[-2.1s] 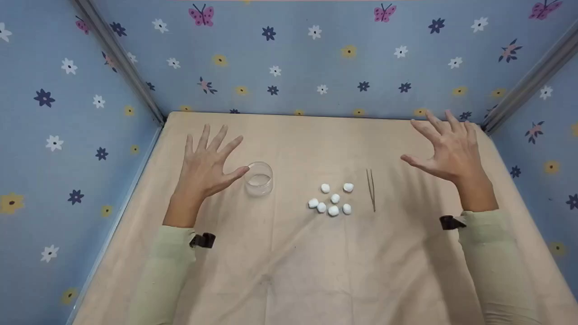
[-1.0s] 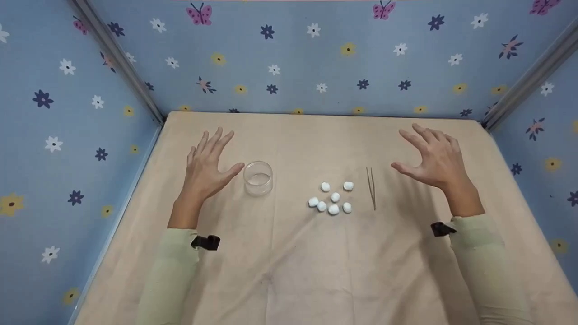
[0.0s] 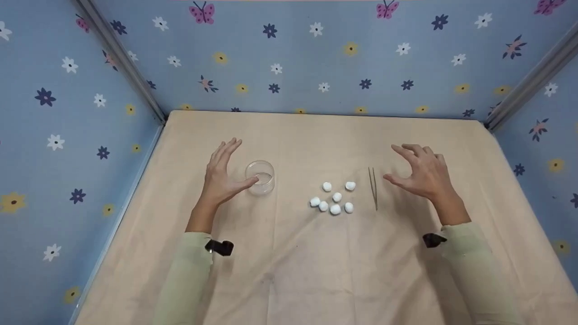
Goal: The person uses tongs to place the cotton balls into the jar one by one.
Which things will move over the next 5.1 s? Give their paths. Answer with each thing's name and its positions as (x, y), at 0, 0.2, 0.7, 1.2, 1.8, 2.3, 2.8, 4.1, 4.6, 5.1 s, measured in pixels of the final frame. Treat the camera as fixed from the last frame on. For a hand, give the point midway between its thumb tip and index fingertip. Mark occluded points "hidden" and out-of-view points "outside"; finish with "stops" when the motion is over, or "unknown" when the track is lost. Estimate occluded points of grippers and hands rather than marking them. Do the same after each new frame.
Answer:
left hand: (242, 155) (244, 158) (246, 165) (248, 168) (251, 171) stops
right hand: (382, 157) (380, 159) (375, 166) (372, 173) (369, 180) (368, 181) (374, 180) (375, 183) (376, 181) (375, 178)

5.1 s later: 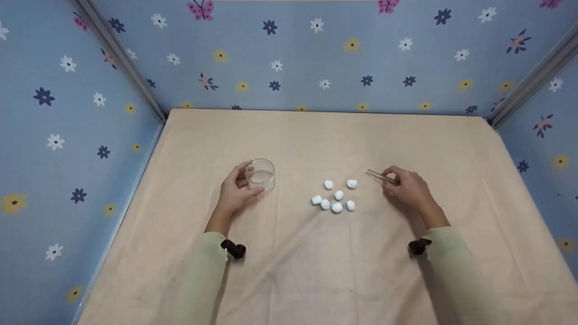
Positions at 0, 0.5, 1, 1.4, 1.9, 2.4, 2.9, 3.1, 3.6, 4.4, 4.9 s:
metal tweezers: (382, 177) (383, 176) (384, 174) (383, 176) (379, 175) (374, 181) (372, 184) (371, 184) (370, 185) (371, 177) (367, 172)
white cotton ball: (352, 183) (352, 183) (352, 183) (352, 183) (352, 183) (352, 183) (352, 183) (352, 183) (351, 185) (351, 178) (348, 172)
right hand: (377, 176) (379, 176) (378, 173) (377, 174) (375, 173) (369, 179) (366, 182) (366, 183) (364, 184) (368, 176) (363, 171)

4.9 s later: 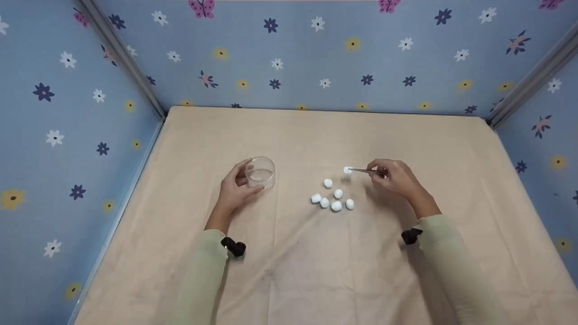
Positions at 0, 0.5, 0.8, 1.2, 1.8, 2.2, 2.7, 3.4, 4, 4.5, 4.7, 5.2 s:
metal tweezers: (367, 171) (359, 170) (353, 169) (346, 169) (334, 169) (324, 169) (313, 168) (299, 166) (286, 166) (280, 166) stops
white cotton ball: (348, 171) (339, 170) (333, 169) (327, 170) (315, 170) (306, 170) (293, 168) (280, 167) (267, 167) (261, 167) (262, 167) (268, 182)
right hand: (363, 169) (354, 168) (349, 167) (341, 167) (330, 166) (320, 165) (309, 164) (294, 163) (282, 163) (277, 164) stops

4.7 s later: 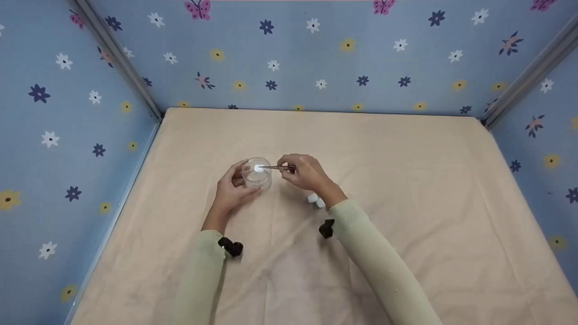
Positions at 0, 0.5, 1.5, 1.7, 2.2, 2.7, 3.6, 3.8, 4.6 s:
metal tweezers: (277, 167) (277, 167) (285, 167) (286, 165) (292, 167) (305, 168) (325, 172) (330, 174) (340, 176)
white cotton ball: (258, 168) (265, 182) stops
right hand: (274, 165) (275, 165) (278, 164) (279, 162) (288, 164) (300, 165) (321, 170) (325, 171) (336, 174)

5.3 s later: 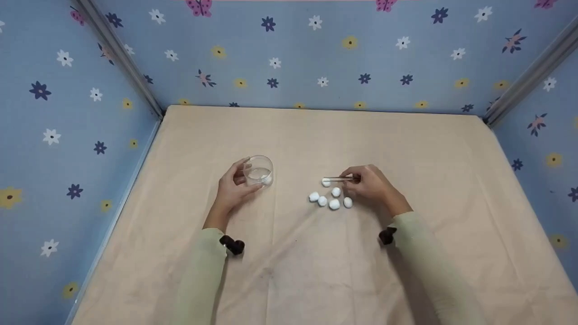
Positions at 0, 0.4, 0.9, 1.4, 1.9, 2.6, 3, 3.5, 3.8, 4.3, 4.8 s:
metal tweezers: (340, 179) (341, 179) (341, 180) (342, 178) (342, 172) (341, 166) (340, 163) (334, 162) (328, 160) (322, 159) (312, 156)
white cotton ball: (326, 182) (326, 182) (326, 182) (327, 182) (324, 176) (323, 168) (321, 166) (314, 164) (309, 163) (303, 162) (294, 160)
right hand: (336, 177) (337, 178) (337, 178) (337, 178) (338, 171) (338, 165) (336, 161) (329, 159) (323, 158) (317, 157) (308, 155)

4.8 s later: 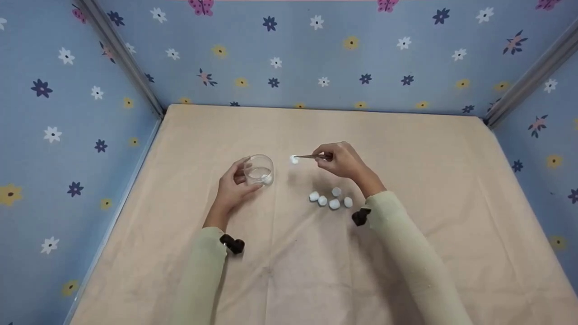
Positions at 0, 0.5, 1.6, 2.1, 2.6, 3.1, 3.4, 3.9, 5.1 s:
metal tweezers: (312, 156) (300, 157) (282, 159) (279, 161) (282, 161) (292, 161) (296, 161) (304, 163) (328, 177)
white cotton ball: (294, 160) (282, 160) (264, 163) (255, 169) stops
right hand: (308, 155) (296, 155) (279, 158) (277, 160) (279, 159) (286, 158) (290, 158) (299, 160) (323, 174)

